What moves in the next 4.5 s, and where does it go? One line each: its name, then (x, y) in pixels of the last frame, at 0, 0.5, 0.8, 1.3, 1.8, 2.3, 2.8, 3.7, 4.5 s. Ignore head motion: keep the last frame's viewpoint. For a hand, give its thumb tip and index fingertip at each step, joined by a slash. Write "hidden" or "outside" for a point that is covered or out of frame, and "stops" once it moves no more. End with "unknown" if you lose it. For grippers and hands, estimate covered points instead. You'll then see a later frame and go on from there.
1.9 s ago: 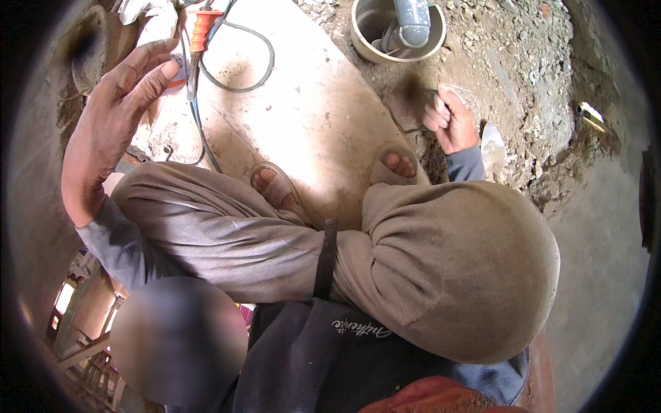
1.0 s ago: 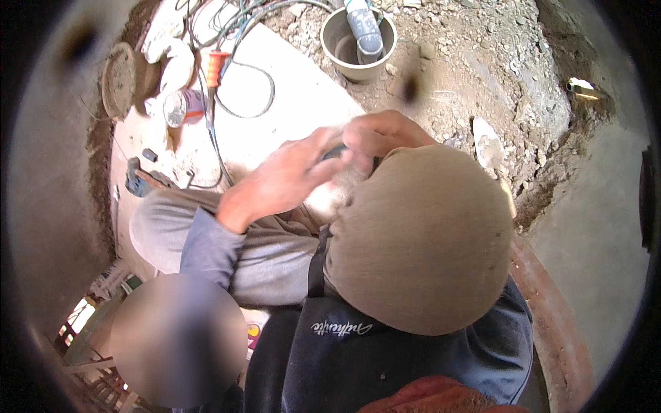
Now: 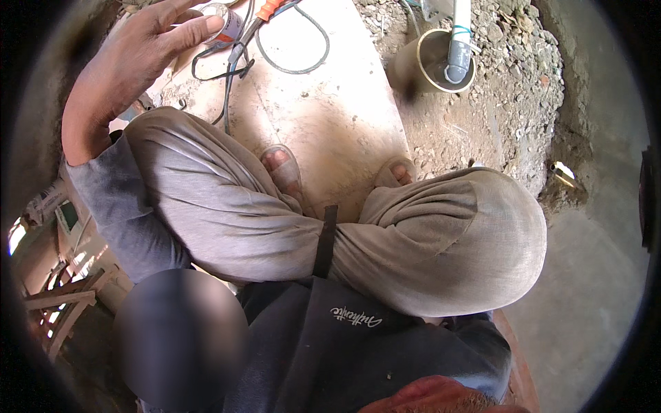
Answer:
white pipe with grey elbow: (462, 26) (462, 26) (462, 26) (462, 26) (462, 26) (462, 26) (462, 26) (455, 44) (437, 36)
left hand: (216, 22)/outside (207, 39)/(199, 17) (266, 29)/(249, 5) (317, 13)/outside (336, 7)/outside outside (444, 24)/(480, 38) (456, 32)/(460, 36) (434, 21)/(432, 24)
right hand: (448, 172)/(447, 164) (429, 125)/(432, 116) (383, 156)/(397, 135) (391, 159)/(406, 139) (391, 156)/(407, 137) (393, 154)/(409, 135) (387, 151)/(403, 131) stops

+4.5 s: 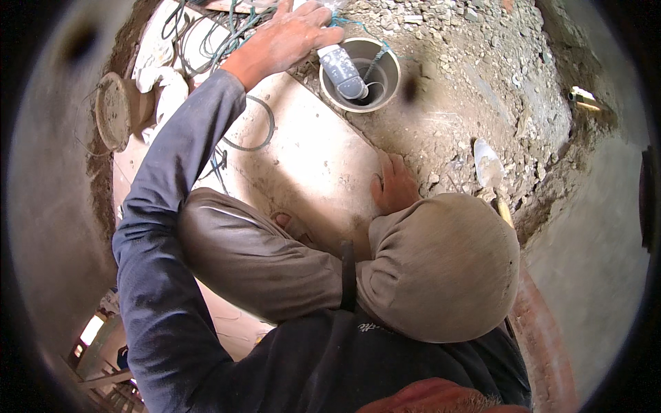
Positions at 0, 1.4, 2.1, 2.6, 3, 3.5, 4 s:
white pipe with grey elbow: (333, 57) hidden (355, 73) stops
left hand: (323, 41)/(331, 40) (306, 38)/(336, 17) (307, 32)/(332, 19) (302, 37)/(334, 20) (300, 40)/(331, 21) (304, 35)/(327, 22) (306, 31)/(330, 19)

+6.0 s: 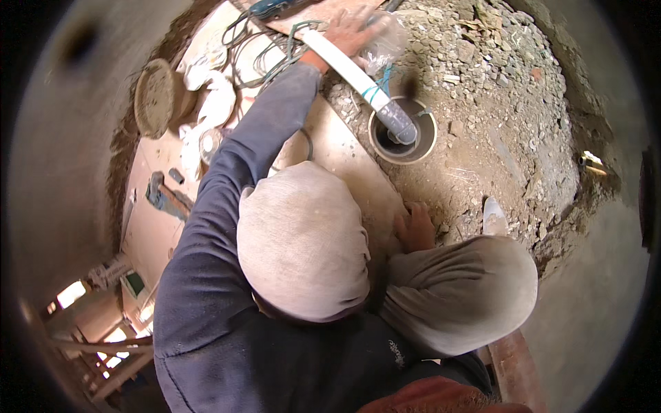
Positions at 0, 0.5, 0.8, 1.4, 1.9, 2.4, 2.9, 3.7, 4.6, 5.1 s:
clear plastic bag: (384, 43) (351, 41) (351, 37) (193, 149) (164, 190) stops
dark grey thin pipe: (393, 5) (393, 5) (393, 5) (393, 5) (393, 5) outside outside hidden (173, 162) (165, 169)
left hand: (371, 62)/(386, 30) (343, 60)/(348, 48) (345, 46)/(347, 22) (186, 135)/(184, 127) (322, 42)/(320, 39) (362, 37)/(354, 36) (382, 20)/(377, 27) (163, 75)/(188, 69) (180, 171)/(193, 171) (192, 171)/(194, 180)
right hand: (400, 216)/(409, 206) (422, 226)/(427, 220) (426, 225)/(429, 222) (427, 224)/(427, 222) (425, 228)/(428, 226) (424, 232)/(430, 227) (430, 228)/(432, 226) (434, 221)/(436, 220) (500, 253)/(504, 251) (498, 247)/(502, 244)

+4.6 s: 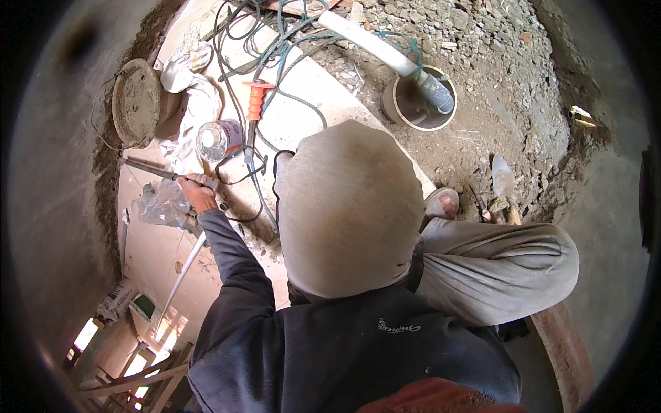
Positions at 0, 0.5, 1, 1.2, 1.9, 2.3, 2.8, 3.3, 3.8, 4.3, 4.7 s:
trowel with wooden handle: (503, 181) (495, 176) (517, 163) (522, 137) (400, 40) outside (393, 52) outside (406, 67) (469, 3) (361, 79)
dark grey thin pipe: (165, 172) (156, 182) (179, 178) stops
blue rope and cable bundle: (281, 43) (281, 43) (281, 43) (276, 41) (274, 54) (274, 54) (270, 59) (271, 60) (273, 54) (268, 58) (265, 68)
left hand: (173, 181)/(188, 178) (185, 178)/(189, 187) (341, 42)/(336, 25) (321, 43)/(316, 39) (317, 136)/(309, 135) (318, 135)/(310, 132) (318, 139)/(310, 136) (317, 139)/(309, 138) (316, 132)/(307, 135) (316, 131)/(308, 135) (321, 142)/(311, 137)
right hand: (509, 209)/(512, 206) (507, 203)/(509, 200) (529, 197)/(531, 191) (544, 168)/(550, 159) (427, 50)/(436, 43) outside (427, 62)/(435, 56) (467, 8)/(475, 0) (431, 70)/(437, 63) (479, 1)/outside (427, 68)/(421, 59)

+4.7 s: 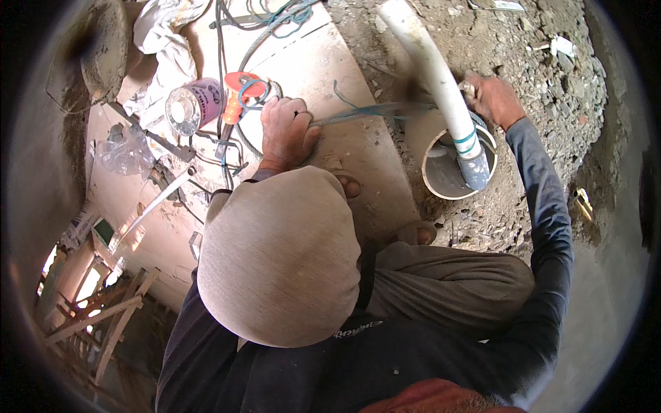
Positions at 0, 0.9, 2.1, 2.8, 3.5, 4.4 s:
trowel with wooden handle: (393, 74) (471, 71) (480, 93) (558, 28) (453, 23) (473, 38)
blue rope and cable bundle: (277, 21) (271, 28) (270, 30) (270, 33) (286, 12) (269, 28)
right hand: (471, 92)/(469, 79) (491, 66)/(485, 53) (500, 94)/(494, 80) (562, 71)/(567, 69) (499, 53)/(506, 48) (507, 58)/(517, 58)

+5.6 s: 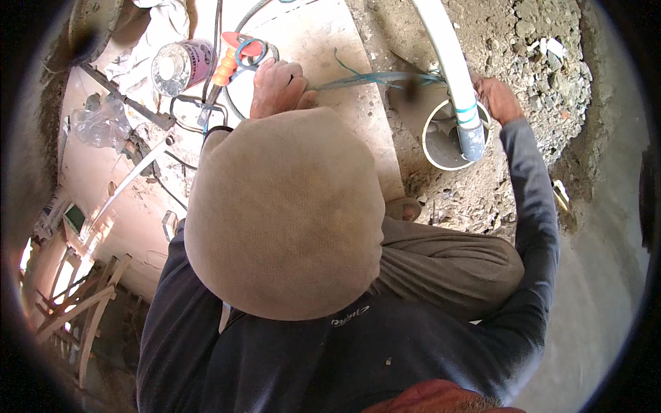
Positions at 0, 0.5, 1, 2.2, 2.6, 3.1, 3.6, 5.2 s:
trowel with wooden handle: (413, 64) (508, 47) (520, 30) (418, 56) (412, 60) (477, 77) (498, 46) (474, 82)
blue rope and cable bundle: (254, 46) (251, 53) (254, 48) (251, 49) (249, 51) (249, 53) (253, 51) outside
right hand: (467, 86)/(474, 76) (518, 72)/(522, 67) (522, 60)/(525, 56) (471, 70)/(482, 60) (458, 75)/(469, 67) (483, 72)/(491, 67) (516, 68)/(522, 64) (468, 96)/(477, 86)

